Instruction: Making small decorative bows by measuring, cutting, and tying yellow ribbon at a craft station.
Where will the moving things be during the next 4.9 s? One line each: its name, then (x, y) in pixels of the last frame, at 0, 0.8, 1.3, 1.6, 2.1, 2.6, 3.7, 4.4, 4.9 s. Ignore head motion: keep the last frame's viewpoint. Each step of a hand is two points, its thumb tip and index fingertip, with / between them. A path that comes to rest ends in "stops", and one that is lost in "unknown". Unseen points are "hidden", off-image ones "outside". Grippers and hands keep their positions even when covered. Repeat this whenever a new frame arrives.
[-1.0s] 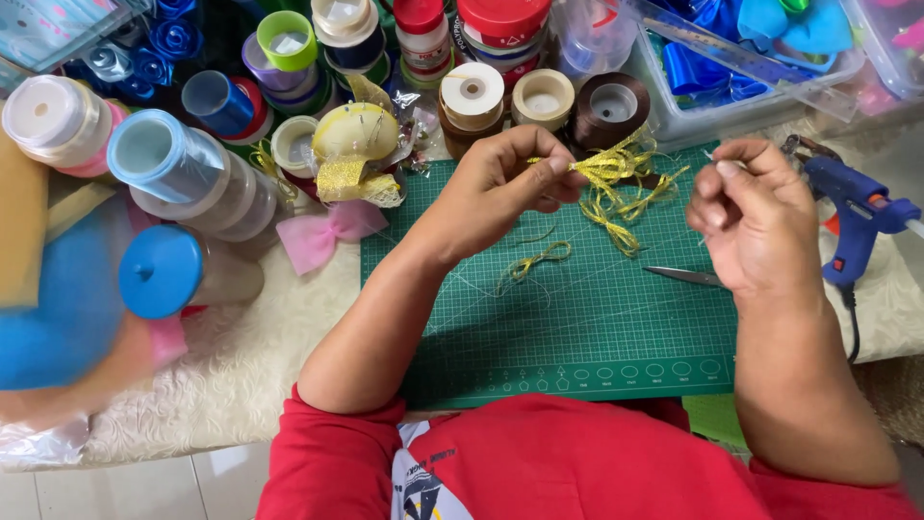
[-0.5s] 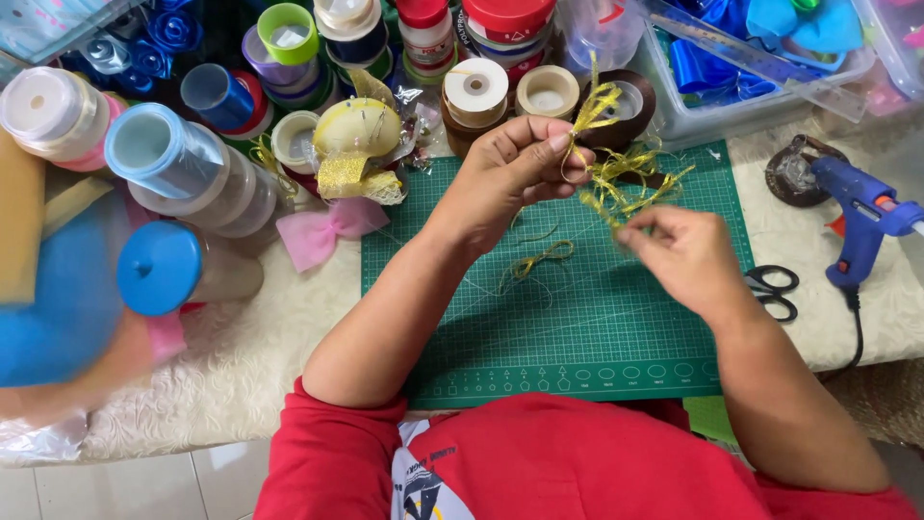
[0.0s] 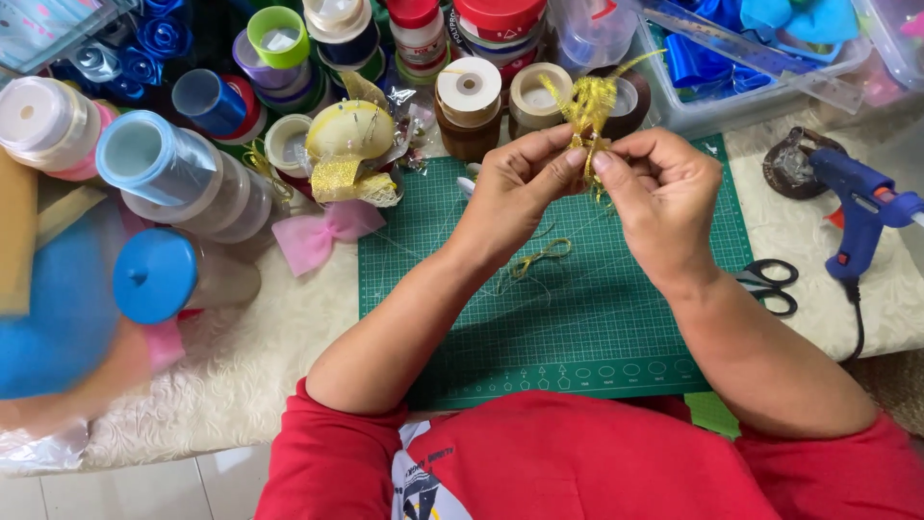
bunch of yellow ribbon loops: (591, 118) (555, 105) (605, 151) (589, 153) (591, 161) (589, 165) (582, 155) (567, 146) (565, 142)
small yellow ribbon bow: (539, 259) (554, 240) hidden hidden hidden hidden hidden hidden hidden
small yellow ribbon piece: hidden hidden hidden hidden hidden hidden hidden (639, 171) (695, 181)
left hand: (587, 149)/(591, 126) (568, 118)/(582, 129) (602, 176)/(612, 173) (596, 161)/(601, 185) (600, 179)/(612, 190) (587, 178)/(588, 203) (586, 165)/(595, 182) (576, 157)/(591, 171) (571, 152)/(587, 166)
right hand: (596, 152)/(601, 155) (563, 240)/(560, 237) (611, 167)/(619, 172) (628, 178)/(623, 172) (680, 194)/(684, 194) (607, 177)/(605, 171) (608, 198)/(613, 196) (657, 196)/(648, 177) (713, 187)/(718, 186)

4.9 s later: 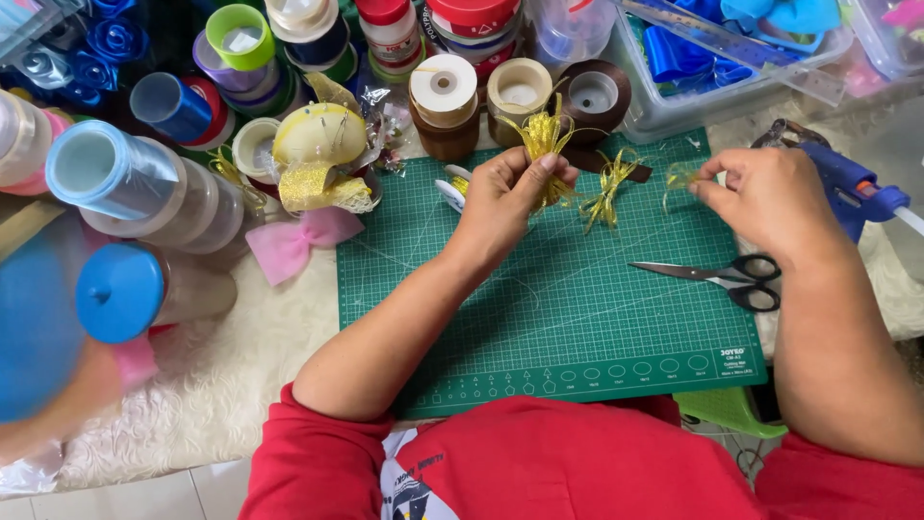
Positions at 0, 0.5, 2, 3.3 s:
bunch of yellow ribbon loops: (544, 147) (545, 146) (645, 163) (602, 209)
small yellow ribbon piece: (680, 181) (625, 167) hidden hidden
thin wire tie: hidden hidden (746, 171) (539, 130)
left hand: (551, 157)/(568, 170) (555, 158)/(568, 167) (641, 178)/(610, 185) (497, 173)/(504, 179)
right hand: (698, 186)/(703, 185) (613, 178)/(645, 176) (763, 154)/(727, 152) (582, 51)/(574, 35)

